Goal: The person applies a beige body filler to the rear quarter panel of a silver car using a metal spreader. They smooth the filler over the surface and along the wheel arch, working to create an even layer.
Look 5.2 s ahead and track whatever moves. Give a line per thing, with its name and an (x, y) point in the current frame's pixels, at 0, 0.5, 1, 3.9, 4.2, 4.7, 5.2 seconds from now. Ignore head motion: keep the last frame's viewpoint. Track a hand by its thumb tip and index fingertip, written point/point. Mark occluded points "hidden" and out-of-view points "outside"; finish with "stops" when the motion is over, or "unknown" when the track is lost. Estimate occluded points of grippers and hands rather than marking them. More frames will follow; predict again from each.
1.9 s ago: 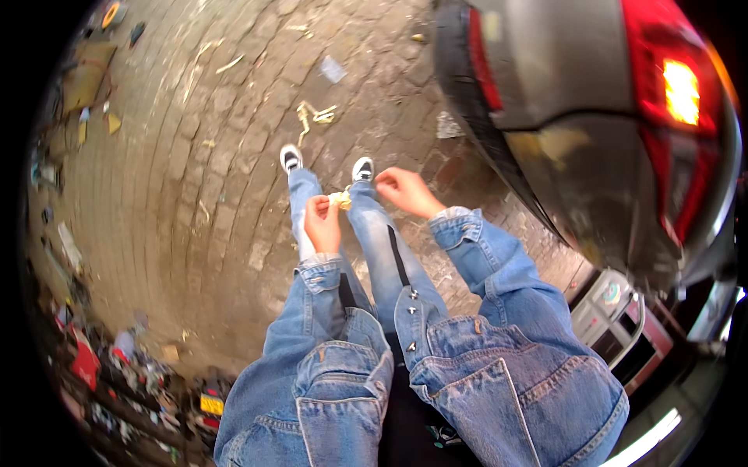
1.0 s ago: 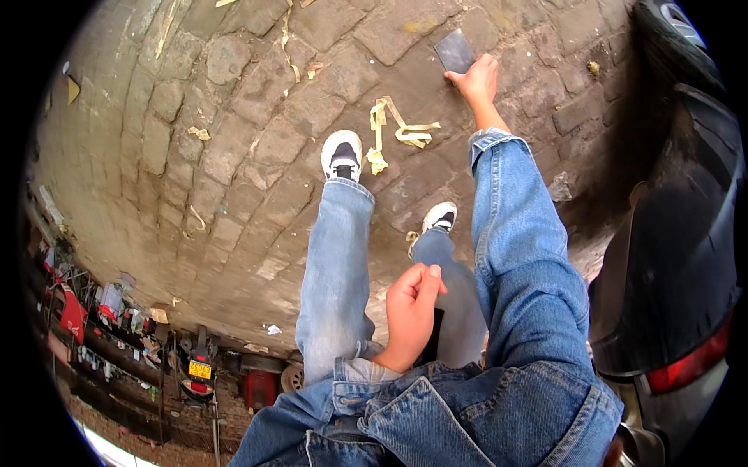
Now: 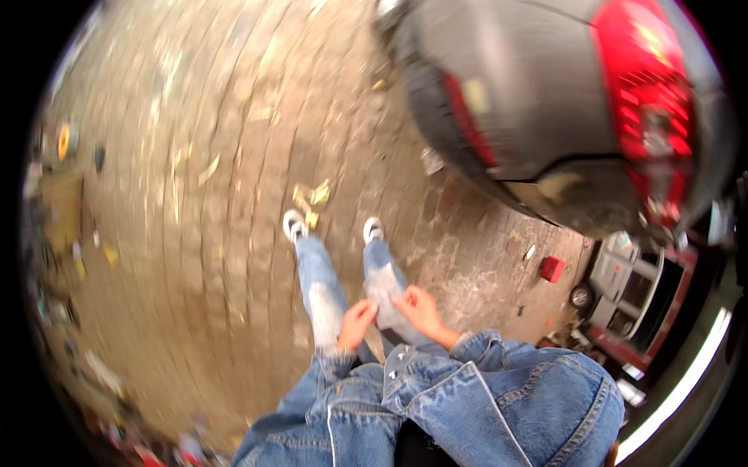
metal spreader: (385, 297) (411, 285) (498, 332) (622, 372) (638, 319) (631, 279) (627, 257)
left hand: (364, 300)/(366, 304) (402, 298)/(391, 306) (501, 352)/(496, 351) unknown
right hand: (383, 293)/(393, 299) (473, 323)/(467, 321) (500, 366)/(489, 367) (631, 378)/(637, 377) (643, 326)/(646, 323) (638, 279)/(639, 272) (636, 255)/(634, 250)

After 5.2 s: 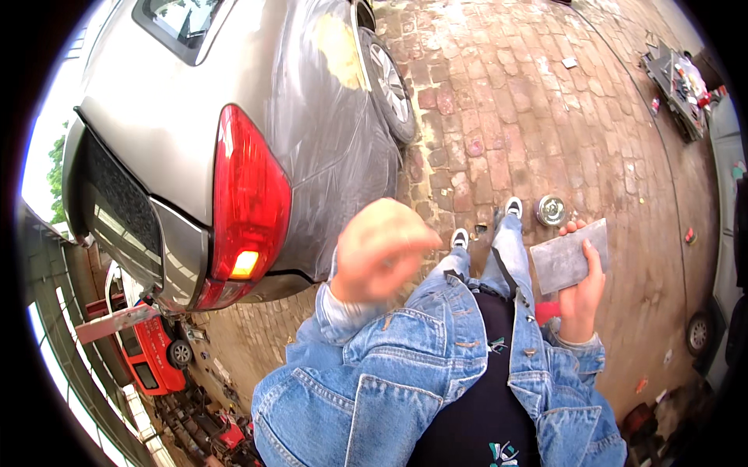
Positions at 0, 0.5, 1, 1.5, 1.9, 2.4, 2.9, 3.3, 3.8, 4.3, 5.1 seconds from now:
metal spreader: (568, 257) (594, 127) (553, 57) outside outside outside (212, 7) outside (333, 35) stops
left hand: (434, 253)/(435, 247) (712, 216)/(676, 180) outside outside outside outside (216, 3)/(208, 14) (244, 4)/outside (331, 27)/(322, 33) stops
right hand: (589, 239)/(581, 220) (600, 107)/(584, 100) (554, 39)/(540, 41) outside outside outside (359, 19)/(358, 18) (351, 20)/(353, 20) (352, 13)/(353, 14) (351, 16)/(354, 15) (356, 11)/(355, 11)

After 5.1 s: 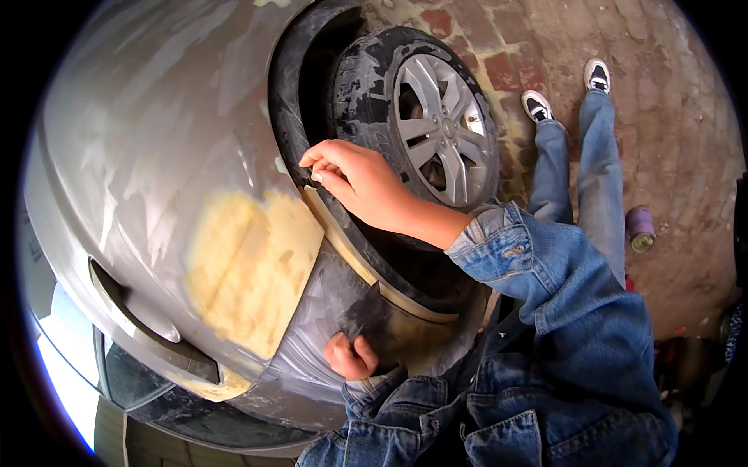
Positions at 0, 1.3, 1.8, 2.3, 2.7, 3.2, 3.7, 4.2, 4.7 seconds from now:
right hand: (317, 177)/(313, 170) (307, 197)/(307, 185) (308, 194)/(307, 186) (309, 195)/(308, 187) (309, 195)/(307, 186) (310, 195)/(312, 187) (306, 191)/(308, 183) (307, 194)/(308, 182) (333, 200)/(328, 184)

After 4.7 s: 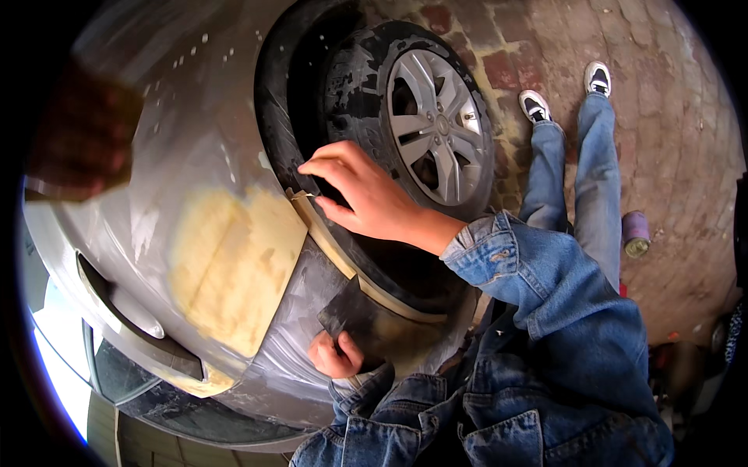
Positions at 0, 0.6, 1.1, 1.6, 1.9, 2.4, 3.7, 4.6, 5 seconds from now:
metal spreader: (347, 309) (316, 311) (329, 307) (345, 325) (352, 328) (349, 329) (346, 328) (339, 327) (338, 330)
long strip of masking tape: (342, 263) (357, 280) (360, 281) (360, 281) (360, 281) (360, 281) (359, 279) (351, 276) (351, 276)
left hand: (339, 332)/(326, 332) (321, 338)/(320, 333) (329, 336)/(328, 331) (344, 347)/(341, 351) (348, 350)/(341, 352) (347, 350)/(341, 352) (345, 349)/(342, 350) (338, 350)/(339, 354) (338, 351)/(339, 353)
right hand: (319, 200)/(313, 183) (351, 244)/(345, 238) (410, 260)/(405, 254) (299, 180)/(303, 175) (296, 179)/(301, 174) (302, 187)/(305, 176) (345, 238)/(345, 233) (311, 213)/(302, 207) (293, 199)/(308, 186)

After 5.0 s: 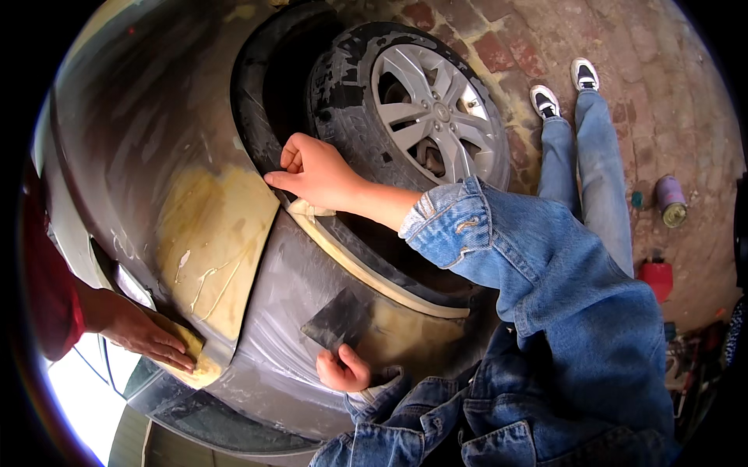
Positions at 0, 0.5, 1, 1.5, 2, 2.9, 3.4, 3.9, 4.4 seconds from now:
metal spreader: (337, 322) (341, 321) (341, 327) (339, 357) (343, 355) (349, 350) stops
left hand: (335, 345)/(338, 349) (336, 344)/(336, 344) (337, 352)/(336, 349) (335, 370)/(318, 356) (337, 372)/(317, 358) (346, 368)/(329, 353) stops
right hand: (276, 180)/(290, 168) (274, 193)/(289, 167) (275, 189)/(293, 161) (275, 189)/(289, 155) (276, 192)/(288, 158) (277, 186)/(289, 165) (283, 188)/(281, 180) (282, 192)/(282, 185) (283, 194)/(283, 187)

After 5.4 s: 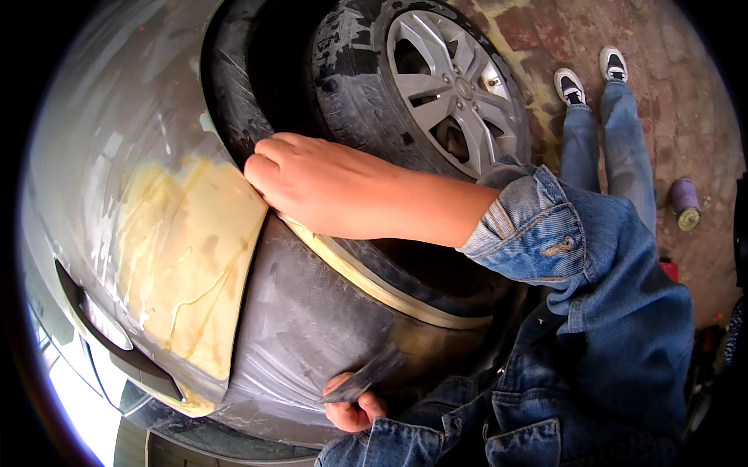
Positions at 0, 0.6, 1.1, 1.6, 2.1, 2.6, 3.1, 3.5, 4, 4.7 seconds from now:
metal spreader: (366, 375) (365, 379) (364, 366) (365, 359) (366, 361) (363, 356) (359, 358) (360, 365) (364, 369) (368, 363)
right hand: (280, 194)/(280, 186) (264, 179)/(289, 155) (267, 191)/(297, 156) (271, 191)/(286, 151) (258, 183)/(285, 149) (266, 191)/(286, 153) (264, 192)/(290, 151) (262, 193)/(288, 151) (261, 188)/(289, 153) (270, 191)/(290, 159)

